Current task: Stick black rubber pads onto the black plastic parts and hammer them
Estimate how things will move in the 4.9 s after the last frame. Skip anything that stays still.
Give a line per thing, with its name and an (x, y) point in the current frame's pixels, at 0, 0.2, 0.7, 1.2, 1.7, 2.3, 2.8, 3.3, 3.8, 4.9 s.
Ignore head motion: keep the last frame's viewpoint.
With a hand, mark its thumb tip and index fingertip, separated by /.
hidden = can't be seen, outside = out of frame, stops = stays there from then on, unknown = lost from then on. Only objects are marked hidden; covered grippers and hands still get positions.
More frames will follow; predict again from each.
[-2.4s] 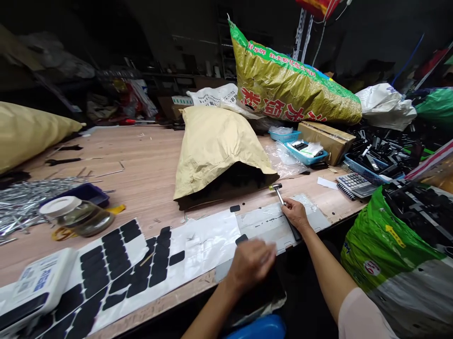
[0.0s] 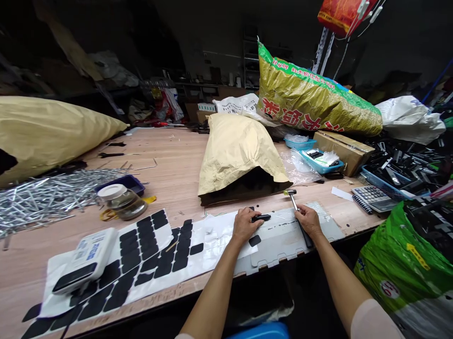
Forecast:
small mallet with yellow and black head: (297, 212) (296, 211) (284, 223) (274, 225) (294, 211) (297, 214) (296, 212) (297, 212) (295, 217) (287, 218)
black plastic part: hidden hidden hidden hidden hidden hidden hidden (270, 193) (264, 219) (265, 218)
left hand: (261, 220)/(261, 214) (261, 219)/(261, 214) (262, 219)/(263, 215) (262, 219)/(263, 215) (261, 217)/(261, 215) (259, 291)/(261, 291) (279, 189)/(277, 193) (270, 197)/(267, 198) (265, 221)/(265, 216) (266, 222)/(266, 218)
right hand: (295, 211)/(293, 208) (295, 211)/(293, 208) (285, 231)/(281, 222) (278, 234)/(273, 223) (296, 213)/(292, 211) (295, 214)/(292, 210) (295, 214)/(291, 211) (296, 214)/(291, 211) (294, 219)/(290, 212) (286, 223)/(283, 216)

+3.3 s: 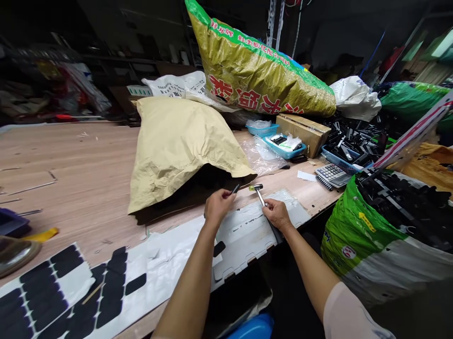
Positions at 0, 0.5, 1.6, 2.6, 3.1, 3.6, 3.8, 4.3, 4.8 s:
small mallet with yellow and black head: (265, 206) (263, 212) (254, 216) (261, 208) (259, 207) (260, 208) (260, 208) (260, 206) (246, 230)
black plastic part: (234, 191) (230, 221) (231, 221) (248, 313) hidden hidden hidden hidden hidden
black plastic part: hidden hidden hidden hidden hidden hidden (186, 215) (227, 222) (221, 225)
left hand: (234, 196)/(231, 198) (231, 223)/(230, 218) (232, 224)/(232, 220) (247, 332)/(249, 308) (165, 203)/(161, 204) unknown
right hand: (263, 208)/(259, 206) (262, 215)/(258, 207) (253, 222)/(249, 213) (258, 209)/(256, 206) (258, 209)/(255, 206) (258, 209)/(255, 205) (258, 209)/(254, 206) (258, 209)/(255, 205) (250, 237)/(245, 228)

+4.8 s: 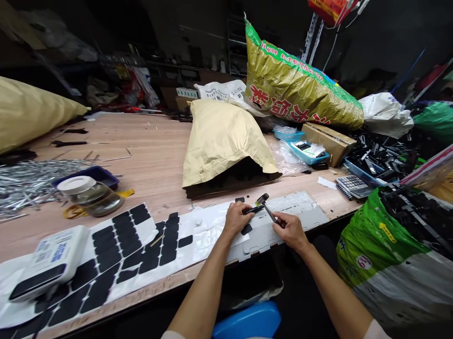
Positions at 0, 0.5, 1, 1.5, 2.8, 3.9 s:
small mallet with yellow and black head: (273, 217) (270, 216) (285, 202) (285, 202) (284, 200) (280, 214)
black plastic part: (249, 210) (252, 209) (255, 211) (276, 285) hidden hidden
left hand: (253, 213)/(254, 209) (253, 213)/(254, 210) (254, 214)/(254, 212) (272, 289)/(271, 288) unknown
right hand: (276, 223)/(271, 215) (273, 226)/(267, 216) (283, 202)/(280, 199) (284, 202)/(280, 199) (284, 202)/(279, 199) (282, 222)/(278, 214)

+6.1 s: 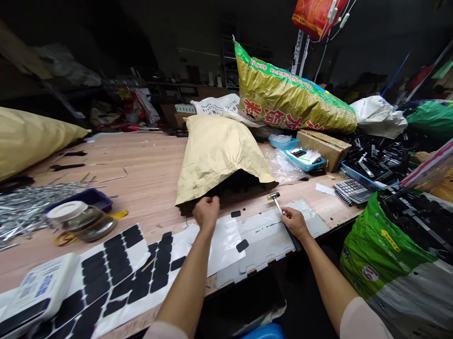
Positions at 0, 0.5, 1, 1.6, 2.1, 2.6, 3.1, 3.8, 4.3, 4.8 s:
small mallet with yellow and black head: (282, 214) (283, 214) (284, 214) (272, 232) (267, 232) (283, 213) stops
left hand: (217, 198)/(217, 202) (217, 203)/(212, 205) (256, 227)/(256, 223) (255, 227)/(256, 224) (256, 228)/(255, 226) (255, 228)/(255, 226) (256, 300)/(258, 293) (231, 200)/(230, 202) (218, 197)/(215, 202) (247, 230)/(249, 225)
right hand: (281, 217)/(278, 213) (283, 216)/(278, 212) (282, 216)/(279, 212) (277, 241)/(272, 232) (274, 240)/(269, 231) (283, 215)/(279, 211) stops

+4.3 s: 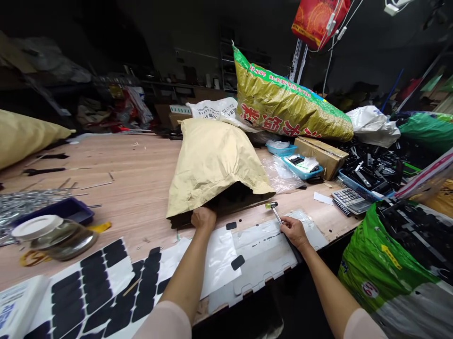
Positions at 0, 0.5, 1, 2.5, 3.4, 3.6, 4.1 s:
small mallet with yellow and black head: (281, 223) (282, 224) (283, 225) (277, 232) (279, 234) (274, 239) (262, 250)
left hand: (213, 207)/(210, 211) (244, 243)/(246, 237) (246, 245)/(249, 238) (240, 242)/(245, 243) (245, 244)/(247, 239) stops
right hand: (281, 226)/(277, 222) (282, 226)/(277, 221) (282, 226)/(278, 220) (248, 242)/(245, 241) (285, 244)/(284, 239) (280, 251)/(276, 235) (270, 266)/(263, 246)

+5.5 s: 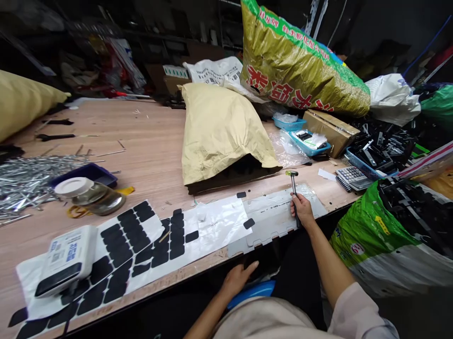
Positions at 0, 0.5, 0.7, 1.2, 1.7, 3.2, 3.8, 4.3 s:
small mallet with yellow and black head: (295, 195) (293, 194) (293, 193) (293, 193) (294, 194) (288, 199) (286, 200) (284, 199)
black plastic part: hidden hidden hidden (240, 194) (251, 203) (252, 202) hidden hidden
left hand: (258, 264)/(252, 275) (238, 188)/(236, 189) unknown
right hand: (292, 194)/(290, 194) (290, 195)/(288, 195) (290, 194)/(287, 195) (291, 194)/(288, 195) (292, 197)/(288, 197) (286, 200)/(283, 201) (284, 203)/(282, 206) (284, 202)/(281, 207)

